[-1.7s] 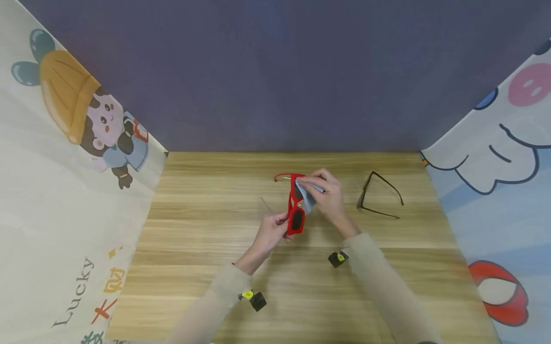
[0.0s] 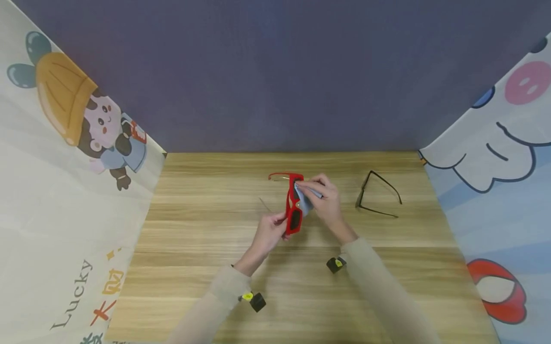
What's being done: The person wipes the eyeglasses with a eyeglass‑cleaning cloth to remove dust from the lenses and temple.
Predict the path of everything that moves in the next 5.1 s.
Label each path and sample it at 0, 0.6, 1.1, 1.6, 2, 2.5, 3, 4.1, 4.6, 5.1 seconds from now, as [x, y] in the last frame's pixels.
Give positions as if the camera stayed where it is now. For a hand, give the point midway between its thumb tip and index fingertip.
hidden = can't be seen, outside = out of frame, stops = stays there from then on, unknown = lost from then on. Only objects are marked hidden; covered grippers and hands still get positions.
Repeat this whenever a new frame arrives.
red sunglasses: [294, 204] [288, 199] [288, 208] [291, 230] [296, 232] [300, 233] [293, 239] [294, 230] [293, 229] [295, 220]
light blue cleaning cloth: [306, 198] [309, 195] [312, 200] [303, 213] [294, 202] [297, 202] [296, 200] [294, 199] [297, 194] [298, 189]
left hand: [296, 219] [282, 210] [274, 207] [275, 205] [290, 206] [293, 206] [292, 203] [289, 200] [289, 197] [291, 191]
right hand: [302, 188] [307, 183] [309, 184] [299, 206] [288, 199] [287, 200] [289, 205] [286, 196] [289, 190] [290, 185]

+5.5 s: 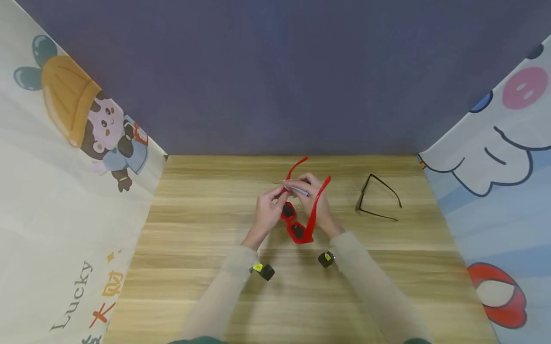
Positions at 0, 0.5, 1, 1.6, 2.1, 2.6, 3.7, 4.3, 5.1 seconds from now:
red sunglasses: [295, 221] [299, 222] [294, 225] [289, 220] [290, 220] [283, 216] [279, 222] stops
light blue cleaning cloth: [299, 190] [313, 169] [296, 196] [315, 195] [326, 192] [343, 185] [304, 192] [285, 204] [307, 193]
left hand: [292, 190] [295, 194] [288, 194] [282, 192] [278, 191] [275, 189] [277, 193] stops
right hand: [290, 186] [309, 163] [287, 193] [310, 189] [329, 181] [340, 175] [302, 179] [282, 191] [304, 178]

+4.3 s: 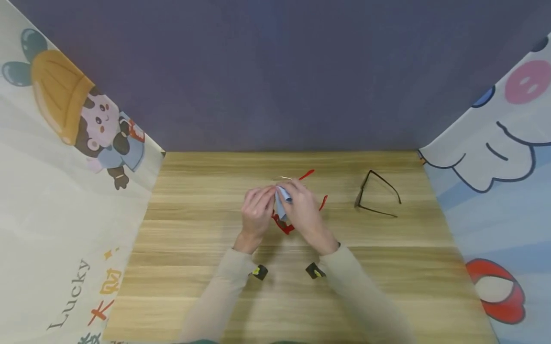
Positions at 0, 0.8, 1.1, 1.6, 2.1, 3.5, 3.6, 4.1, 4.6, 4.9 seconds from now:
red sunglasses: [279, 221] [275, 220] [278, 223] [276, 220] [277, 221] [270, 214] stops
light blue cleaning cloth: [282, 202] [305, 191] [284, 201] [301, 189] [291, 195] [292, 225] [292, 226] [309, 213] [305, 216] [287, 234]
left hand: [276, 191] [274, 191] [277, 192] [274, 191] [276, 191] [260, 185] stops
right hand: [279, 189] [302, 175] [282, 189] [300, 176] [289, 185] [290, 221] [290, 223] [308, 207] [305, 210] [286, 227]

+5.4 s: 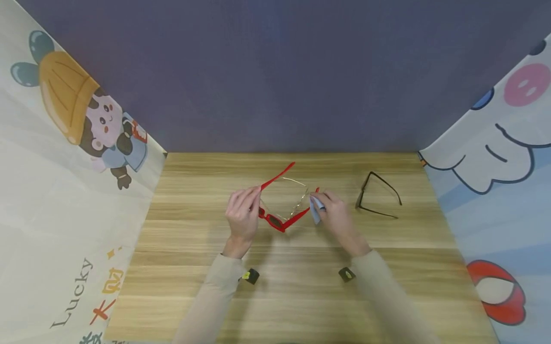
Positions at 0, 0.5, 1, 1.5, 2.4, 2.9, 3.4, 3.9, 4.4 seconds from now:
red sunglasses: [269, 217] [269, 217] [269, 217] [269, 223] [270, 223] [268, 226] [269, 226] [274, 232] [273, 229]
light blue cleaning cloth: [316, 208] [298, 230] [306, 221] [316, 214] [320, 209] [300, 240] [298, 240] [299, 248] [302, 250]
left hand: [261, 190] [259, 188] [259, 190] [262, 195] [262, 196] [256, 196] [256, 198] [267, 201] [270, 199]
right hand: [314, 200] [297, 224] [305, 214] [314, 206] [318, 200] [295, 233] [293, 233] [289, 241] [291, 244]

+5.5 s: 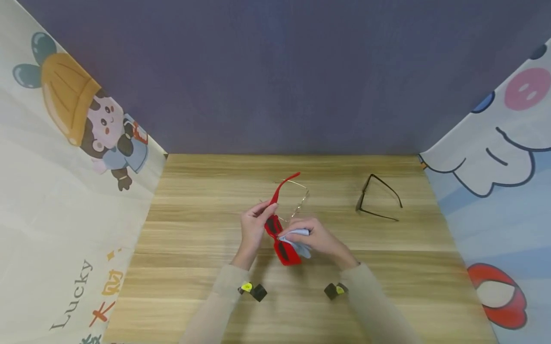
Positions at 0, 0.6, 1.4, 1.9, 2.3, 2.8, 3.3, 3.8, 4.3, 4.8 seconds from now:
red sunglasses: [277, 237] [281, 239] [277, 237] [282, 239] [282, 240] [279, 238] [258, 235] [232, 223] [226, 209] [226, 208]
light blue cleaning cloth: [298, 242] [295, 235] [307, 253] [293, 233] [296, 230] [303, 231] [315, 241] [318, 247] stops
left hand: [277, 204] [280, 206] [274, 204] [278, 207] [278, 206] [272, 207] [252, 205] [224, 198] [211, 194] [210, 197]
right hand: [285, 239] [284, 228] [294, 253] [282, 226] [288, 219] [299, 218] [313, 229] [314, 234] stops

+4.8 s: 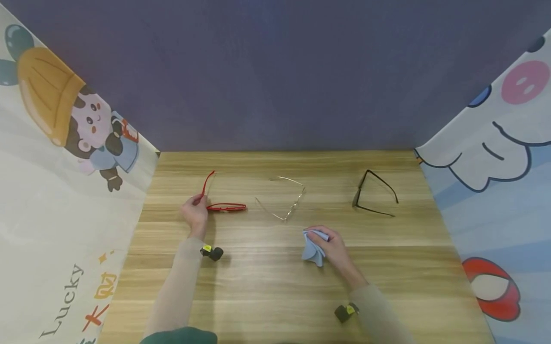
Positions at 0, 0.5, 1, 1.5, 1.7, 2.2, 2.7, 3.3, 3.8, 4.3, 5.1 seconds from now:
light blue cleaning cloth: [314, 247] [313, 248] [312, 250] [312, 250] [312, 250] [315, 250] [314, 253] [313, 254] [314, 254] [320, 225] [302, 216]
gold wire-frame eyeglasses: [294, 202] [294, 202] [294, 202] [294, 202] [294, 202] [294, 202] [294, 202] [294, 203] [296, 205] [299, 201] [304, 196]
left hand: [204, 196] [206, 199] [205, 199] [211, 200] [223, 202] [267, 219] [282, 219] [286, 219] [285, 219] [285, 217] [291, 214]
right hand: [310, 234] [309, 236] [309, 237] [308, 237] [309, 237] [312, 237] [310, 239] [310, 240] [310, 239] [319, 214] [297, 215]

